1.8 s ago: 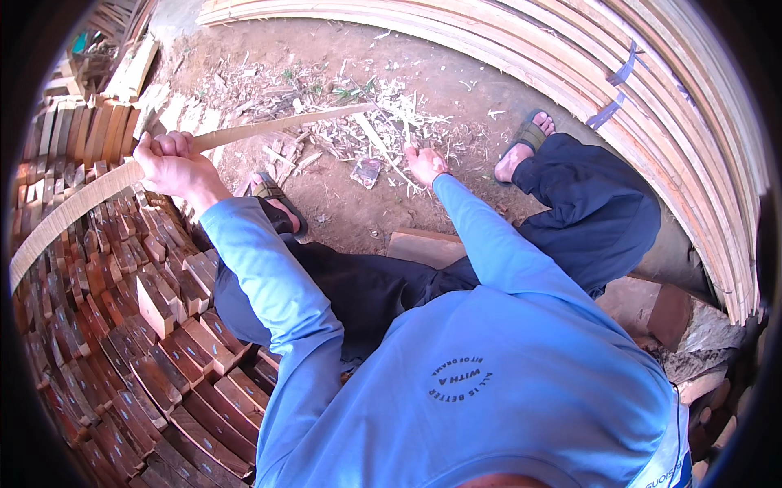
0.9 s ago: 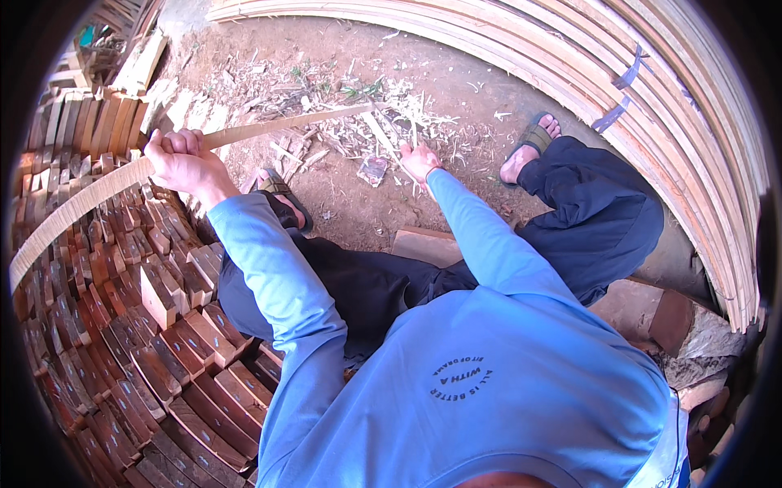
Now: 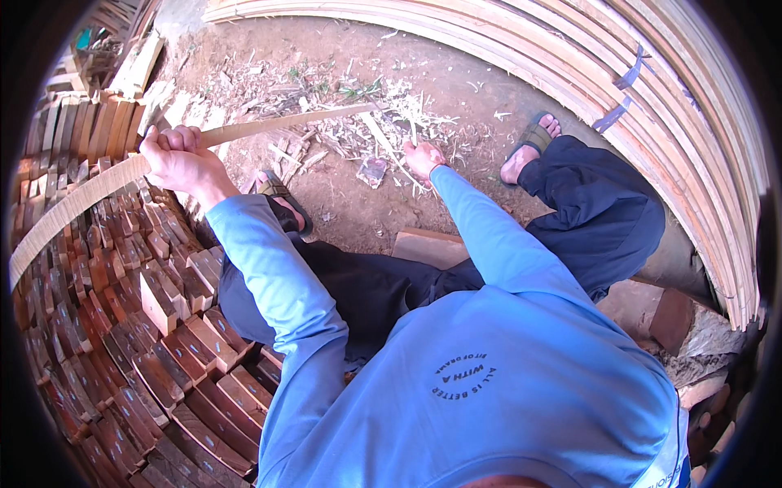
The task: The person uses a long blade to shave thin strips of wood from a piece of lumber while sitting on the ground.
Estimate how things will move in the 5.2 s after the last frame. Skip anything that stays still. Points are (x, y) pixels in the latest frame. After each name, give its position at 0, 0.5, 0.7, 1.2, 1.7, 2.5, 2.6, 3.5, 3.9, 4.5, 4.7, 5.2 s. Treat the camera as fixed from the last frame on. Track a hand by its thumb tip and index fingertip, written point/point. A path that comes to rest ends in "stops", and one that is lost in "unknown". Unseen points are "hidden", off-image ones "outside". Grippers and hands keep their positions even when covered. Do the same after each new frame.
machete with wooden handle: (393, 128) (394, 128) (379, 119) (345, 113) (381, 128) (384, 131) (365, 127) (344, 115) (363, 122) (345, 115) stops
left hand: (150, 132)/(163, 161) (148, 136)/(165, 163) (150, 130)/(166, 157) (150, 138)/(166, 162) (155, 128)/(169, 158) (157, 123)/(170, 151) (158, 119)/(171, 149) (159, 119)/(172, 151) (159, 115)/(172, 142) (152, 129)/(166, 157) (155, 127)/(169, 157) (157, 132)/(169, 165)
right hand: (403, 143)/(413, 163) (406, 143)/(418, 170) (397, 143)/(411, 165) (374, 141)/(390, 162) (397, 147)/(408, 169) (398, 147)/(408, 172) (389, 150)/(402, 171) (380, 151)/(394, 167) (392, 148)/(405, 166) (373, 145)/(389, 166) (381, 147)/(398, 167) (380, 143)/(400, 162)

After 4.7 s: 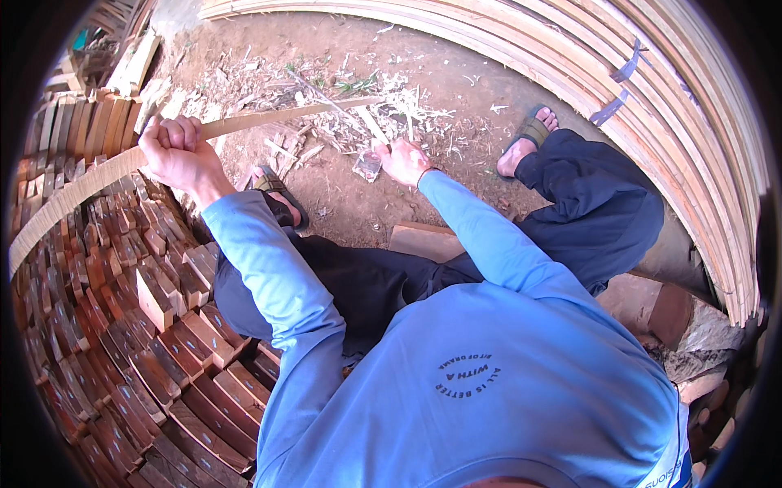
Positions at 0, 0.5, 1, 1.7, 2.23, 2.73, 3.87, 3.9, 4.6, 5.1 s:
machete with wooden handle: (341, 111) (342, 111) (346, 114) (328, 111) (367, 119) (350, 107) (354, 109) (351, 109) (370, 114) (348, 102)
right hand: (377, 141)/(394, 161) (376, 137)/(395, 156) (379, 134)/(399, 154) (377, 135)/(396, 152) (388, 135)/(405, 144) (387, 133)/(405, 147) (391, 130)/(410, 150) (387, 132)/(407, 149) (392, 133)/(408, 157) (377, 127)/(395, 137)

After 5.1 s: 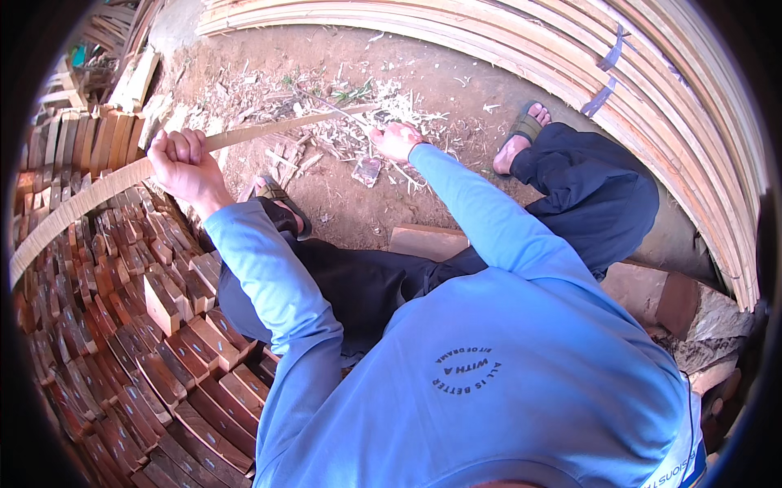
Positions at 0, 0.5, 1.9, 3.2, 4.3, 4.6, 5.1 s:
long pale wooden slat: (219, 142) (219, 143) (240, 118) (254, 124) (264, 134) (270, 131) (133, 177)
machete with wooden handle: (341, 111) (395, 125) (421, 103) (413, 111) (383, 123) (381, 124) (399, 108)
left hand: (159, 137)/(171, 167) (161, 135)/(174, 165) (175, 92)/(180, 128) (177, 105)/(187, 149) (183, 125)/(195, 169) (183, 115)/(194, 164) (45, 203)/(63, 249)
right hand: (370, 133)/(388, 141) (409, 138)/(427, 161) (428, 126)/(441, 148) (427, 128)/(437, 157) (405, 147)/(414, 170) (401, 142)/(412, 169) (415, 125)/(423, 150)

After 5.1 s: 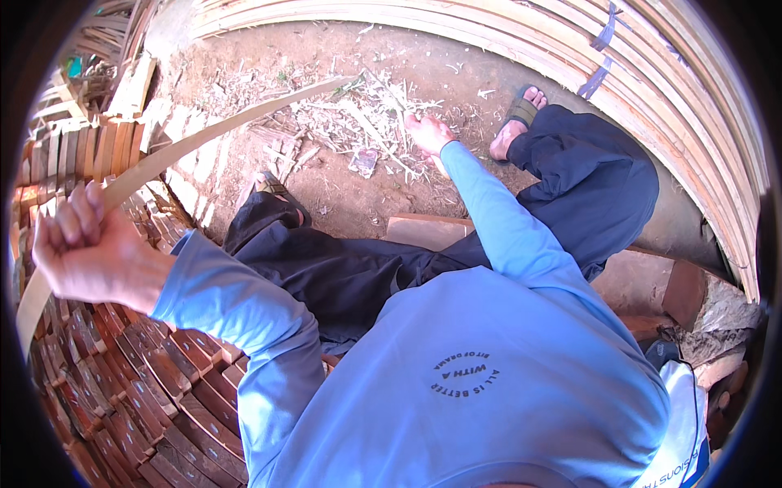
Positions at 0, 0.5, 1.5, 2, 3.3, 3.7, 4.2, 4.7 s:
long pale wooden slat: (126, 185) (182, 121) (175, 159) stops
machete with wooden handle: (391, 98) (420, 85) (316, 90) (311, 97) (351, 89) (357, 84) (346, 83) (321, 88)
left hand: (47, 217)/(66, 257) (102, 139)/(119, 165) (110, 178)/(133, 199) (111, 175)/(133, 200) stops
right hand: (408, 115)/(417, 139) (433, 111)/(442, 137) (363, 123)/(381, 141) (367, 125)/(387, 141) (381, 118)/(398, 131) (389, 117)/(405, 129) (383, 113)/(399, 129) (377, 115)/(395, 124)

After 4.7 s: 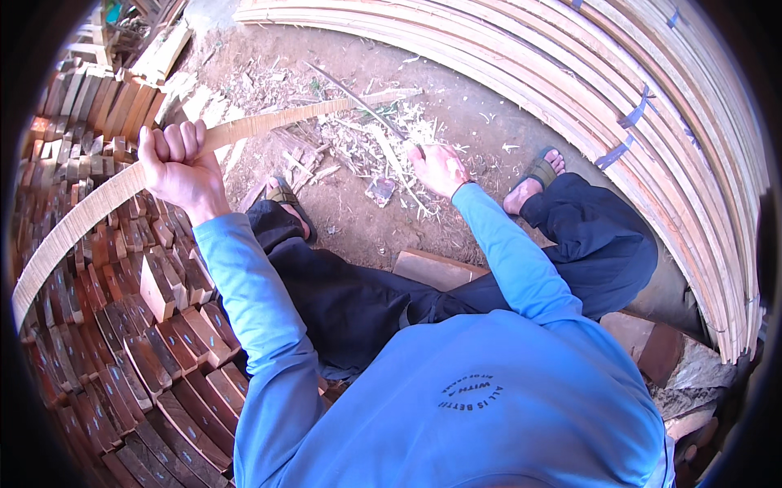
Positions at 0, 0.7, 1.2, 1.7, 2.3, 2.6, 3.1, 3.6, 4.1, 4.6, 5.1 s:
machete with wooden handle: (365, 107) (411, 113) (410, 115) (412, 112) (413, 115) (425, 107) (392, 108) (371, 105) (419, 117) stops
right hand: (414, 149)/(426, 160) (432, 147)/(442, 165) (433, 151)/(443, 168) (433, 146)/(443, 164) (438, 149)/(451, 162) (448, 139)/(465, 150) (429, 143)/(437, 154) (410, 142)/(421, 152) (438, 142)/(445, 167) (441, 147)/(452, 157) (448, 141)/(467, 145)

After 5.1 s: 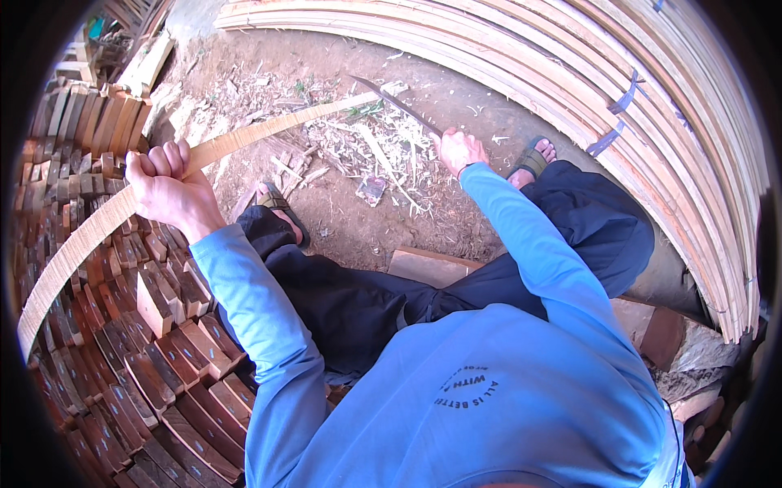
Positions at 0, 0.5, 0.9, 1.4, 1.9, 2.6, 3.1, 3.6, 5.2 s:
long pale wooden slat: (204, 155) (204, 155) (205, 144) (204, 147) (206, 146) (210, 142) (210, 141) (202, 150) (212, 155)
machete with wooden handle: (404, 109) (409, 101) (419, 85) (405, 109) (394, 110) (411, 107) (422, 94) (367, 113) (412, 103)
right hand: (435, 137)/(454, 140) (446, 120)/(466, 122) (442, 101)/(459, 120) (430, 136)/(442, 148) (416, 140)/(427, 148) (431, 134)/(441, 155) (441, 115)/(461, 128) (408, 138)/(423, 145) (440, 117)/(461, 118)

